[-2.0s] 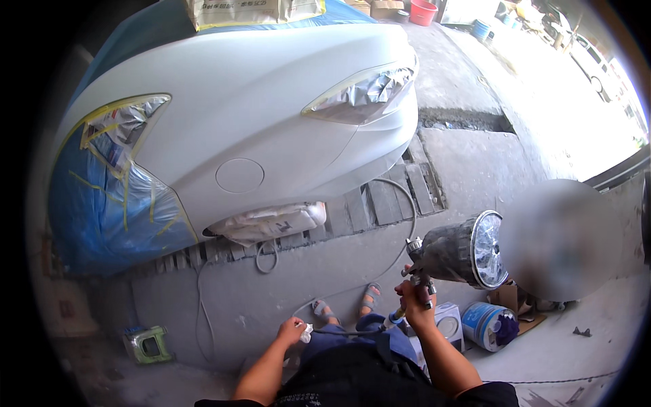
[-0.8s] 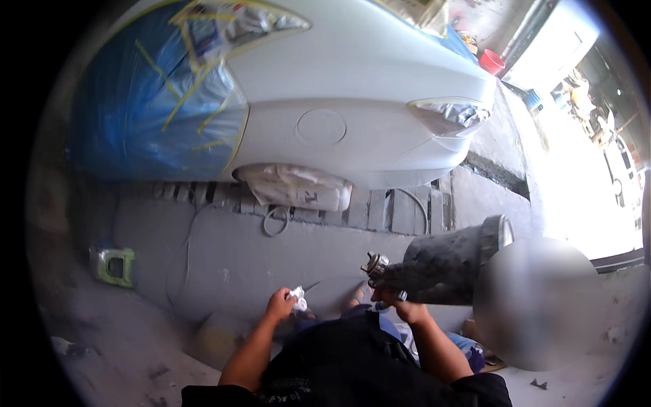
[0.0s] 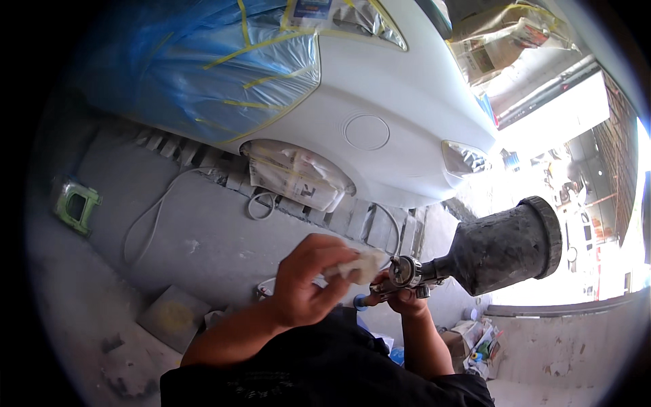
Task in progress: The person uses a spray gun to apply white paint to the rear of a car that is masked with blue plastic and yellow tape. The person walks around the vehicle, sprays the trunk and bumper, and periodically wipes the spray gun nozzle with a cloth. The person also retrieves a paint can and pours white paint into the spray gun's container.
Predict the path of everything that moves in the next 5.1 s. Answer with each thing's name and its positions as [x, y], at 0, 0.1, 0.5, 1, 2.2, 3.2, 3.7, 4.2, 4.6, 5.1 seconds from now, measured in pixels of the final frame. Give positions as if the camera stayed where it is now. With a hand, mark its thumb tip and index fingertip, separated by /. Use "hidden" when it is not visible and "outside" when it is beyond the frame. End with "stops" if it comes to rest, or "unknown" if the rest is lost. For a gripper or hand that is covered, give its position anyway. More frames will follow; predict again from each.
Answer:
spray gun with paint cup: [473, 259] [472, 256] [476, 245] [480, 238] [453, 238] [459, 236] [452, 235] [445, 239] [439, 222] [316, 159]
round gray cup lid: [544, 237] [543, 231] [541, 218] [546, 208] [527, 198] [520, 207] [512, 204] [504, 210] [499, 193] [398, 96]
small white cloth: [358, 267] [385, 273] [407, 270] [395, 268] [388, 268] [389, 268] [377, 271] [353, 273] [321, 267] [181, 264]
gray air hose: [392, 226] [395, 225] [408, 226] [416, 226] [185, 224] [199, 219] [347, 312] [334, 310] [326, 312] [217, 304]
left hand: [349, 273]/[352, 255] [366, 278]/[377, 260] [383, 277]/[407, 265] [377, 275]/[395, 266] [372, 275]/[386, 262] [375, 274]/[386, 260] [371, 274]/[374, 262] [346, 274]/[352, 257] [312, 266]/[317, 251] [175, 267]/[170, 256]
right hand: [403, 296]/[384, 260] [401, 294]/[381, 261] [409, 287]/[386, 261] [416, 283]/[391, 255] [408, 278]/[385, 269] [408, 279]/[390, 269] [401, 278]/[387, 262] [398, 280]/[386, 266] [390, 269]/[374, 259] [267, 227]/[261, 218]

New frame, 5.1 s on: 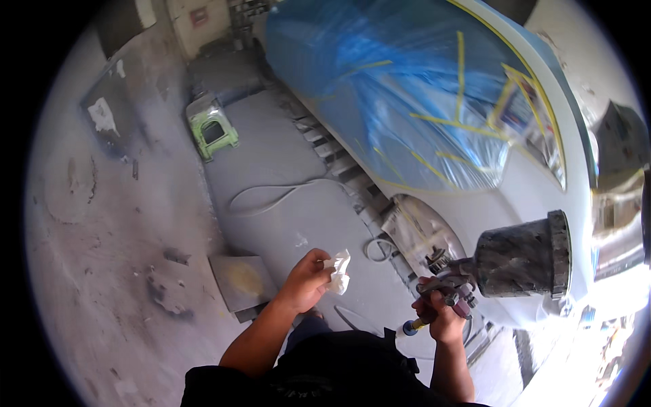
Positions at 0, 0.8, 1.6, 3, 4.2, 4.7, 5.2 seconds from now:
spray gun with paint cup: [493, 267] [335, 81] [280, 27] [254, 6] outside stops
round gray cup lid: [559, 254] [378, 44] [299, 0] outside outside stops
small white cloth: [339, 271] [233, 166] [212, 107] [201, 114] hidden hidden hidden
gray air hose: [351, 319] [249, 119] [251, 72] [237, 44] [228, 20] [223, 17] [225, 11]
left hand: [331, 269]/[332, 258] [226, 164]/[224, 165] [206, 109]/[205, 110] [201, 114]/[195, 120] [212, 89]/[212, 90] [203, 73]/[202, 76] [205, 55]/[206, 57]
right hand: [437, 293]/[428, 281] [299, 111]/[302, 112] [262, 47]/[267, 48] [248, 17]/[250, 19] [237, 2]/[238, 3] stops

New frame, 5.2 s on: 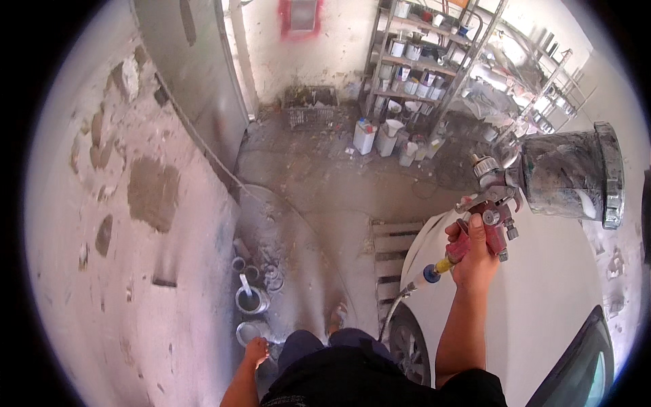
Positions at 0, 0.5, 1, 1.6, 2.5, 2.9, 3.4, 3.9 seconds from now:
spray gun with paint cup: [533, 184] [498, 62] [469, 45] [415, 125] [410, 136] [422, 139] [439, 136] [431, 152]
round gray cup lid: [609, 175] [558, 37] [512, 29] [424, 126] [418, 91] [437, 110] [449, 120] [442, 134]
gray air hose: [389, 315] [380, 150] [396, 85] [333, 110] [321, 119] [344, 116] [381, 107] [376, 118]
left hand: [266, 339]/[269, 345] [274, 224]/[274, 231] [344, 124]/[344, 114] [392, 136]/[390, 120] [392, 139]/[390, 131] [406, 142]/[404, 135] [435, 143]/[433, 128] [428, 155]/[428, 147]
right hand: [478, 216]/[475, 202] [455, 75]/[456, 79] [434, 52]/[434, 54] [392, 124]/[396, 124] [410, 90]/[425, 91] [428, 109]/[441, 108] [441, 120]/[452, 119] [435, 135]/[444, 133]

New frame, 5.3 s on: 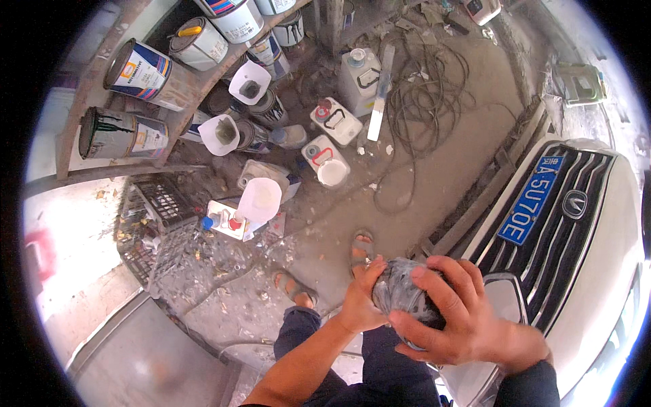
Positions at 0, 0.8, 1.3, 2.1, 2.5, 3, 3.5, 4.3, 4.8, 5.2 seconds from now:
spray gun with paint cup: [399, 291] [345, 262] [326, 235] [310, 209] [312, 208] [312, 208] [313, 208] [316, 204] stops
round gray cup lid: [432, 303] [445, 241] [416, 247] [425, 243] [426, 242] [425, 241] [426, 242] [431, 238] stops
gray air hose: [244, 343] [248, 334] [350, 324] [356, 320] [358, 318] [356, 320] [359, 332] [364, 340] stops
left hand: [389, 290]/[384, 266] [339, 264]/[315, 238] [335, 251]/[302, 225] [321, 221]/[288, 204] [322, 221]/[290, 202] [322, 222]/[289, 202] [324, 222]/[291, 201] [328, 219]/[295, 198] stops
right hand: [411, 341]/[397, 320] [469, 253]/[451, 207] [443, 238]/[419, 223] [448, 234]/[425, 223] [448, 233]/[427, 222] [448, 232]/[426, 220] [449, 233]/[427, 221] [453, 230]/[433, 217] stops

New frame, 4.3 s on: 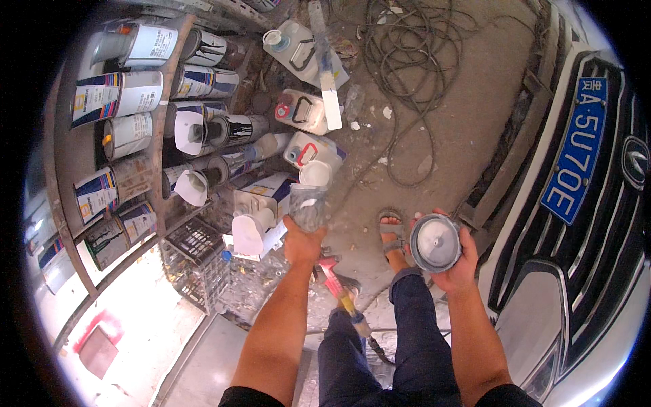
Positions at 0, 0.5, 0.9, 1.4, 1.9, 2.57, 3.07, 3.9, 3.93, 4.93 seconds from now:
spray gun with paint cup: [307, 217] [307, 215] [306, 216] [306, 215] [306, 214] [304, 217] [303, 215] [299, 219] [299, 219] [297, 306]
round gray cup lid: [435, 243] [438, 240] [439, 241] [440, 243] [441, 242] [440, 243] [439, 245] [436, 247] [436, 247] [371, 335]
gray air hose: [379, 351] [383, 351] [384, 352] [383, 351] [383, 350] [384, 351] [383, 351] [383, 352] [382, 352] [330, 377]
left hand: [324, 229]/[284, 218] [324, 228]/[284, 217] [325, 229]/[284, 218] [324, 228]/[283, 217] [324, 228]/[282, 216] [322, 229]/[280, 217] [321, 227]/[279, 215] [320, 233]/[278, 221] [319, 234]/[278, 222] [307, 320]/[305, 293]
right hand: [465, 227]/[436, 211] [467, 224]/[437, 209] [469, 225]/[439, 210] [469, 226]/[440, 211] [470, 226]/[443, 212] [470, 227]/[440, 213] [468, 229]/[439, 214] [467, 231]/[436, 215] [467, 231]/[435, 215] [412, 330]/[366, 306]

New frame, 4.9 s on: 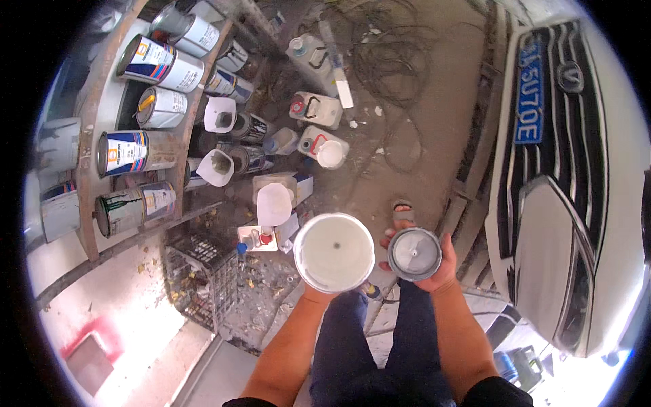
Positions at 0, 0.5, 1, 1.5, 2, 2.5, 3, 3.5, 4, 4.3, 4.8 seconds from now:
spray gun with paint cup: [334, 254] [382, 287] [461, 360] outside [508, 399] [518, 376] [502, 361] [503, 355] [515, 352] [531, 362] [535, 367]
round gray cup lid: [415, 254] [431, 331] [437, 391] outside outside [479, 402] [473, 393] [469, 392] [487, 386] [499, 388] [503, 388]
gray air hose: [378, 332] [410, 370] [492, 368] outside [526, 393] [527, 380] [517, 358] [514, 350] [524, 353] [524, 365] [523, 369]
left hand: [345, 266]/[340, 240] [395, 291]/[402, 264] [473, 350]/[490, 333] outside [499, 393]/[490, 392] [503, 388]/[500, 381] [491, 368]/[494, 363] [494, 357]/[495, 354] [504, 358]/[503, 356] [520, 373]/[516, 369] [522, 378]/[520, 375]
right hand: [451, 232]/[404, 226] [463, 324]/[433, 310] [454, 385]/[444, 374] outside outside/[500, 406] [482, 402]/[483, 398] [476, 391]/[475, 385] [466, 391]/[468, 388] [484, 387]/[486, 383] [497, 388]/[499, 384] [501, 387]/[504, 383]

